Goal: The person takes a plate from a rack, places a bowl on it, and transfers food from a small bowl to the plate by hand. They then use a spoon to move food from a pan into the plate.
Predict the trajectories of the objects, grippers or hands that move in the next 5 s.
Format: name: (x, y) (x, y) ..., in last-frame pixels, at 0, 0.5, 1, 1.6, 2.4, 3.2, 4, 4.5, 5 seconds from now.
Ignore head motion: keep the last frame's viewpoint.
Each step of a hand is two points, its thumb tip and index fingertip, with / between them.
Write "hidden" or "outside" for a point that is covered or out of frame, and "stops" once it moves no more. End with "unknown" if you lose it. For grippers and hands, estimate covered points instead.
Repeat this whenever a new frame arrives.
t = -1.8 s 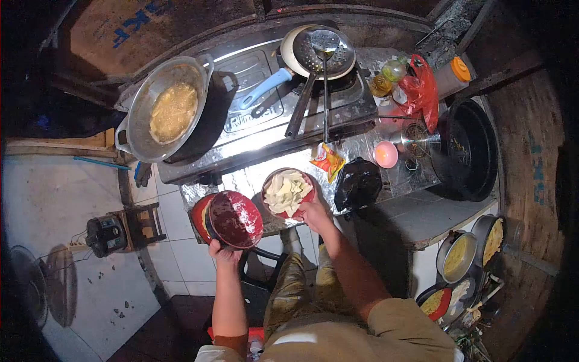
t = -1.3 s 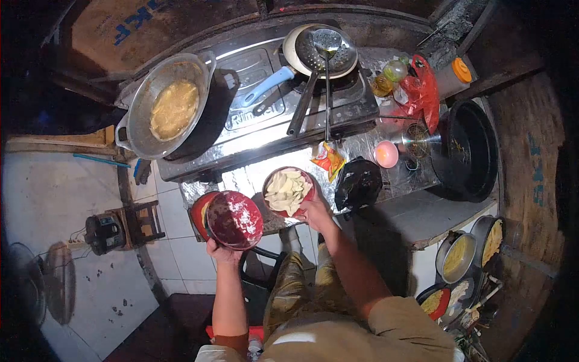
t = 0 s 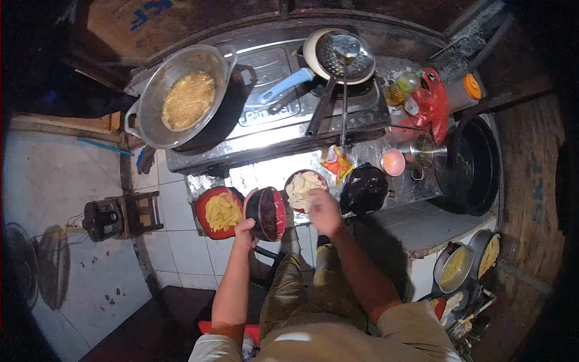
round red bowl with flour residue: (266, 214) (296, 197) (270, 228) (269, 205) (266, 194) stops
round red bowl of floured slices: (306, 190) (306, 190) (306, 190) (320, 189) (315, 192) stops
square red bowl of yellow slices: (220, 213) (220, 213) (220, 213) (220, 213) (214, 218) (214, 222) (347, 322) (458, 346) (477, 339)
left hand: (251, 222)/(255, 195) (304, 212)/(291, 174) (241, 229)/(258, 215) (263, 220)/(263, 208) (229, 234)/(226, 221) (228, 239)/(223, 224) (298, 327)/(309, 293) (431, 355)/(443, 331) (457, 334)/(463, 321)
right hand: (313, 205)/(310, 192) (291, 215)/(289, 193) (321, 204)/(326, 196) (335, 198)/(339, 195) (337, 261)/(339, 251) (347, 279)/(348, 270) (378, 330)/(379, 320) (429, 352)/(431, 348) (475, 334)/(476, 327)

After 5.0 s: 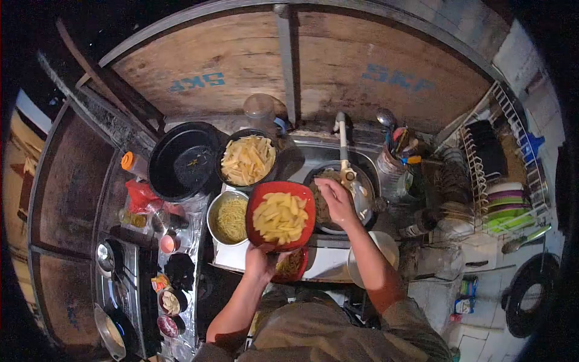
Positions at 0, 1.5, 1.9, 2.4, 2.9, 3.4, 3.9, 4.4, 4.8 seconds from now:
square red bowl of yellow slices: (280, 215) (285, 197) (285, 199) (287, 200) (288, 201) (292, 198) (286, 197) stops
left hand: (274, 244)/(272, 226) (275, 211)/(281, 205) (273, 216)/(280, 209) (272, 218)/(279, 211) (273, 215)/(279, 209) (275, 211)/(284, 208) (272, 206)/(281, 204) (277, 200)/(284, 200) (277, 194)/(283, 197)
right hand: (322, 187)/(316, 184) (284, 178)/(286, 179) (280, 178)/(283, 176) (279, 180)/(284, 176) (281, 180)/(284, 179) (279, 177)/(280, 180) (282, 195)/(280, 184) (285, 200)/(284, 186) (276, 195)/(272, 188)

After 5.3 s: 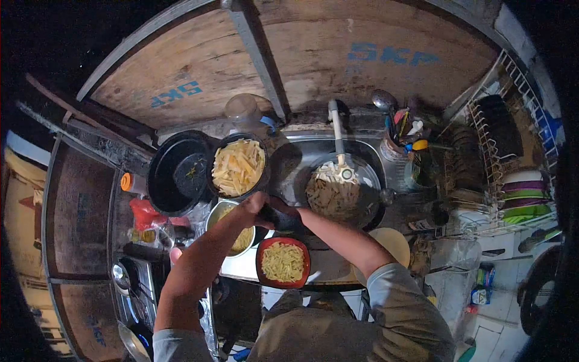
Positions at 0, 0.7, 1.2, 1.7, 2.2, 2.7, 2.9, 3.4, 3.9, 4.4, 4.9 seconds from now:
square red bowl of yellow slices: (279, 214) (283, 214) (287, 200) (320, 205) (334, 194) (339, 195) (337, 196) (336, 196) (332, 194) stops
left hand: (280, 227)/(280, 206) (280, 190)/(282, 202) (273, 199)/(280, 201) (301, 211)/(303, 212) (323, 204)/(326, 193) (327, 207)/(327, 187) (321, 207)/(323, 190) (321, 204)/(324, 189) (317, 203)/(324, 190) (313, 204)/(312, 190) (314, 204)/(313, 187)
right hand: (264, 202)/(254, 207) (264, 198)/(256, 201) (270, 204)/(276, 192) (349, 173)/(353, 167) (348, 179)/(340, 172) (338, 205)/(335, 180) (329, 206)/(322, 190) (331, 200)/(326, 185) (326, 205)/(320, 187) (335, 181)/(333, 183) (337, 182)/(337, 178)

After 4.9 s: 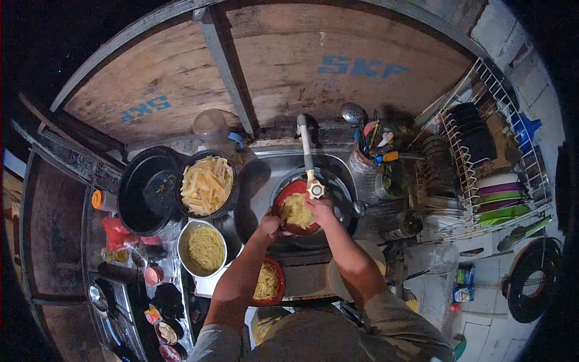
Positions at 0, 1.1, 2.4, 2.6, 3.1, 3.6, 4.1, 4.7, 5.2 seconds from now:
square red bowl of yellow slices: (299, 208) (279, 216) (252, 225) (252, 228) (251, 227) (253, 229) (253, 231) (254, 231) (300, 215)
left hand: (284, 220)/(283, 203) (263, 231)/(265, 215) (234, 242)/(238, 229) (234, 240)/(239, 231) (228, 230)/(235, 225) (226, 226)/(234, 224) (227, 220)/(234, 225) (229, 220)/(235, 224) (283, 227)/(289, 216)
right hand: (307, 197)/(307, 193) (277, 229)/(268, 215) (237, 222)/(233, 215) (238, 224)/(235, 219) (240, 223)/(233, 220) (240, 222)/(237, 220) (243, 229)/(240, 231) (247, 219)/(245, 219) (300, 211)/(294, 204)

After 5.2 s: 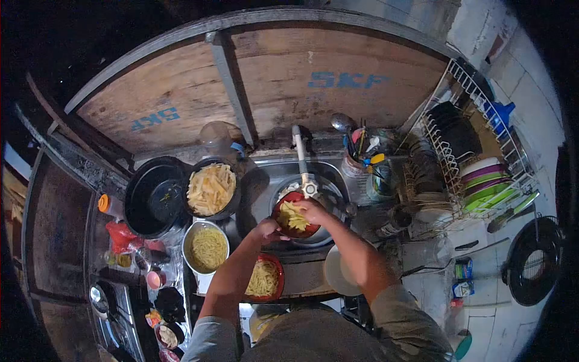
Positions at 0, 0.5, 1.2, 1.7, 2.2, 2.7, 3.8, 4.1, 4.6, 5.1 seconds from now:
square red bowl of yellow slices: (297, 215) (303, 213) (305, 209) (302, 212) (303, 211) (303, 211) (299, 213) (298, 213) (284, 215) (260, 221)
left hand: (281, 226)/(287, 218) (290, 226)/(295, 214) (292, 226)/(296, 217) (287, 225)/(288, 213) (289, 225)/(291, 212) (289, 226)/(291, 212) (285, 226)/(288, 213) (285, 225)/(287, 213) (275, 226)/(277, 218) (251, 234)/(254, 223)
right hand: (297, 211)/(291, 205) (320, 212)/(316, 202) (301, 221)/(296, 205) (309, 216)/(302, 206) (309, 217)/(308, 212) (298, 215)/(302, 204) (316, 189)/(314, 173) (305, 199)/(302, 184) (302, 183)/(314, 180) (334, 212)/(334, 206)

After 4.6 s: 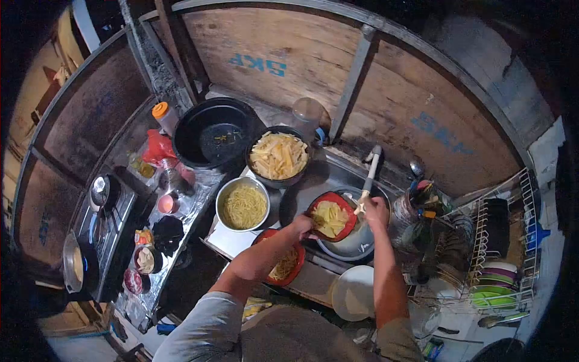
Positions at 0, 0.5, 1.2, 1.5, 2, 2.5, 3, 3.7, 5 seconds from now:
square red bowl of yellow slices: (330, 216) (314, 210) (168, 276) (134, 310) (131, 323) (133, 310) stops
long metal spatula: (116, 207) (116, 207) (116, 207) (116, 207) (116, 207) (116, 207) (114, 199) (99, 199) (86, 258)
left hand: (319, 222)/(322, 215) (300, 216)/(306, 209) (163, 304)/(157, 288) (138, 332)/(131, 322) (137, 337)/(133, 332) (140, 323)/(137, 318) (127, 335)/(132, 333) (132, 330)/(134, 329) (107, 335)/(107, 330)
right hand: (365, 199)/(374, 202) (374, 238)/(377, 234) (266, 267)/(265, 261) (179, 299)/(178, 295) (192, 287)/(192, 280) (109, 234)/(112, 236) (100, 219)/(103, 222) (88, 229)/(86, 222) (76, 269)/(75, 265)

